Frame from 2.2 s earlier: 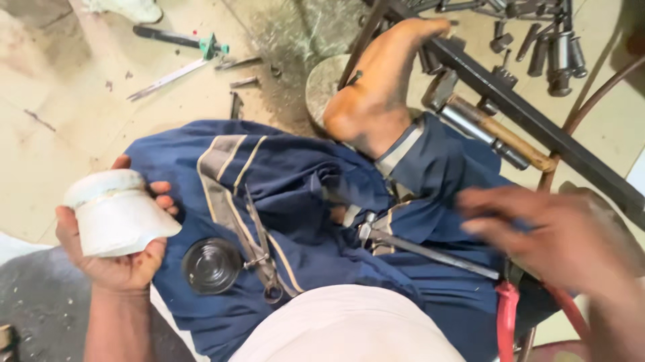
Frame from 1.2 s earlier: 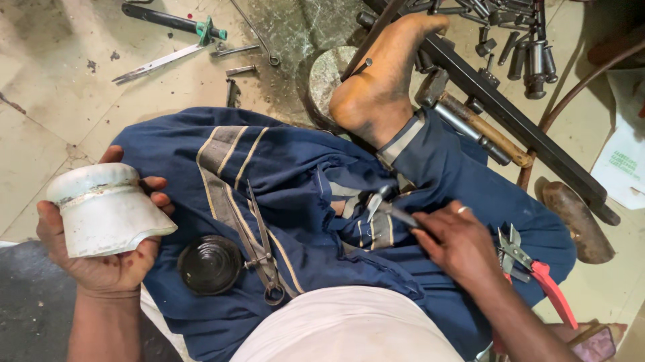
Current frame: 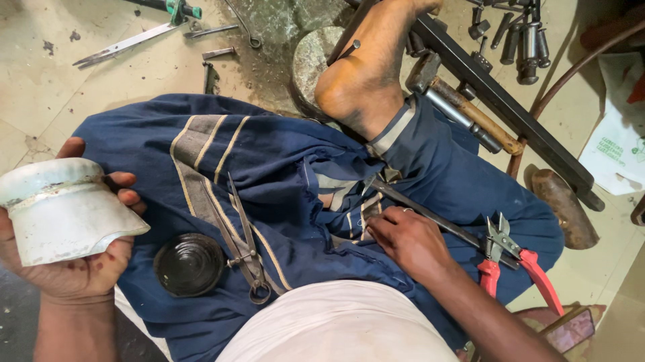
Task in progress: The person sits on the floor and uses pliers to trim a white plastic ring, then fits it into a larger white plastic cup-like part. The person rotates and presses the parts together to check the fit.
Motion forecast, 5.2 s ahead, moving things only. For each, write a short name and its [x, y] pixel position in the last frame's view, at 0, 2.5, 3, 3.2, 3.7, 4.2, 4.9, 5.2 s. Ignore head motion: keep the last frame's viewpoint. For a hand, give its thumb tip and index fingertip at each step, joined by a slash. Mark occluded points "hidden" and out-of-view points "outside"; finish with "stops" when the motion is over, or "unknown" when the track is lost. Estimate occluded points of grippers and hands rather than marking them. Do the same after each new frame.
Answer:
white cup-like part: [63, 211] hidden hidden [51, 189] [46, 190] [43, 186] [38, 191] [39, 193]
right hand: [373, 235]/[372, 223] outside unknown

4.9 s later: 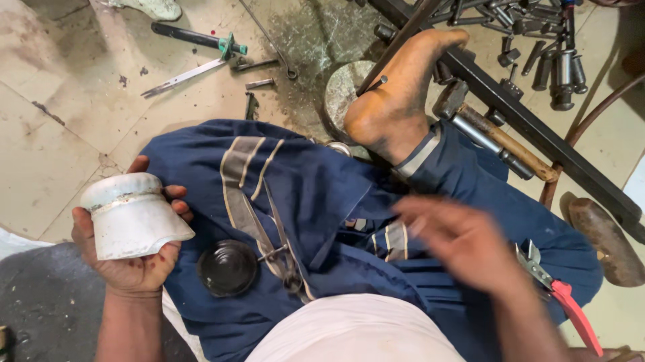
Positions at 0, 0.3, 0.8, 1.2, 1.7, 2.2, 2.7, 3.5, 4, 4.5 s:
right hand: [411, 228]/[396, 210] [362, 227]/[362, 182] [360, 223]/[351, 209] [351, 243]/[343, 225] [359, 250]/[338, 235] [362, 247]/[340, 237] [365, 247]/[340, 235] [345, 248]/[336, 239] [350, 245]/[338, 234] [347, 243]/[339, 233]

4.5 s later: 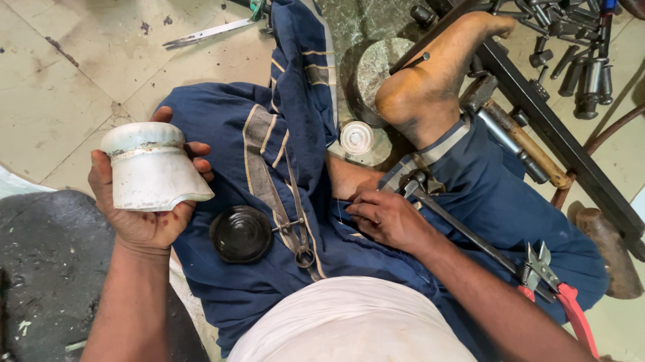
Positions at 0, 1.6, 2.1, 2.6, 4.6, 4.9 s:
white cup-like part: [152, 168] hidden hidden [164, 160] hidden hidden
right hand: [357, 223]/[351, 212] outside outside [553, 189]/[552, 176] outside outside

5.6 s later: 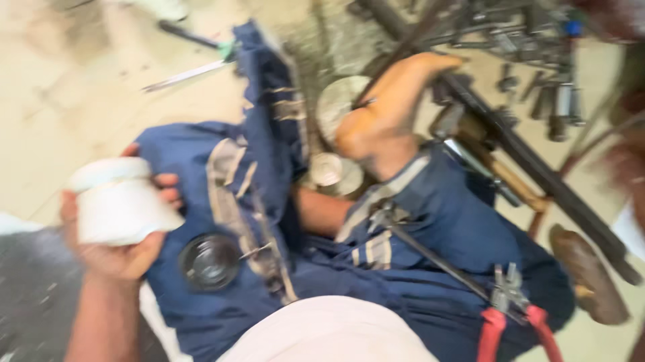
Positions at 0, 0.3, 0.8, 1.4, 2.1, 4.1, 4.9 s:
white cup-like part: [121, 201] [114, 205] [112, 208] [108, 210] [121, 212] [128, 216] [147, 238]
small steel hammer with dark handle: [448, 266] [448, 266] [448, 266] [448, 266] [448, 266] [448, 266] [528, 262]
left hand: [48, 208]/[126, 174] [43, 204]/[125, 170] [39, 203]/[124, 166] [39, 208]/[126, 168] [61, 213]/[135, 175] [84, 221]/[138, 189] [118, 213]/[145, 191]
right hand: [532, 190]/[532, 177] [377, 216]/[377, 201] [365, 205]/[347, 187] [340, 213]/[336, 210] [342, 234]/[337, 222] [452, 263]/[450, 240] [519, 247]/[539, 235]

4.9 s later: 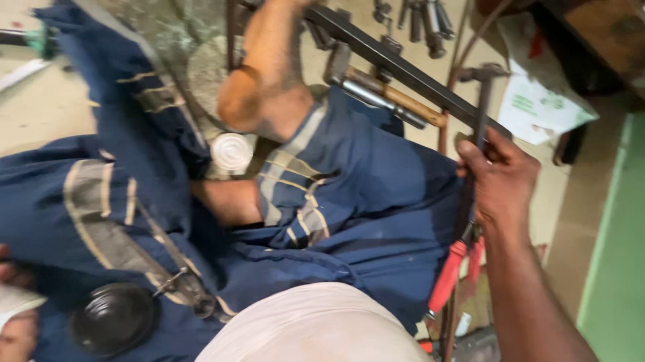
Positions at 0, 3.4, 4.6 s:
white cup-like part: [14, 304] outside outside
small steel hammer with dark handle: [474, 156] [496, 126] [461, 229]
right hand: [462, 145]/[475, 128] [498, 152]/[496, 138] [330, 222]/[309, 199]

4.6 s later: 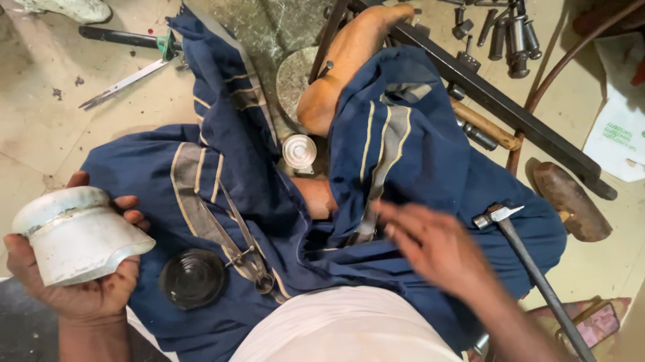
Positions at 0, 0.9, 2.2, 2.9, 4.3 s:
white cup-like part: [79, 236] [77, 239] outside [271, 282] [358, 253]
small round ribbed white lid: [299, 151] [299, 151] [299, 151] [292, 148] [387, 232]
left hand: [11, 252]/[85, 200] [6, 253]/[86, 201] outside [300, 309]/[258, 234] [378, 241]/[387, 226]
right hand: [384, 234]/[365, 209] [348, 170]/[329, 147] [292, 266]/[273, 241] [297, 167]/[297, 161] [402, 239]/[398, 225]

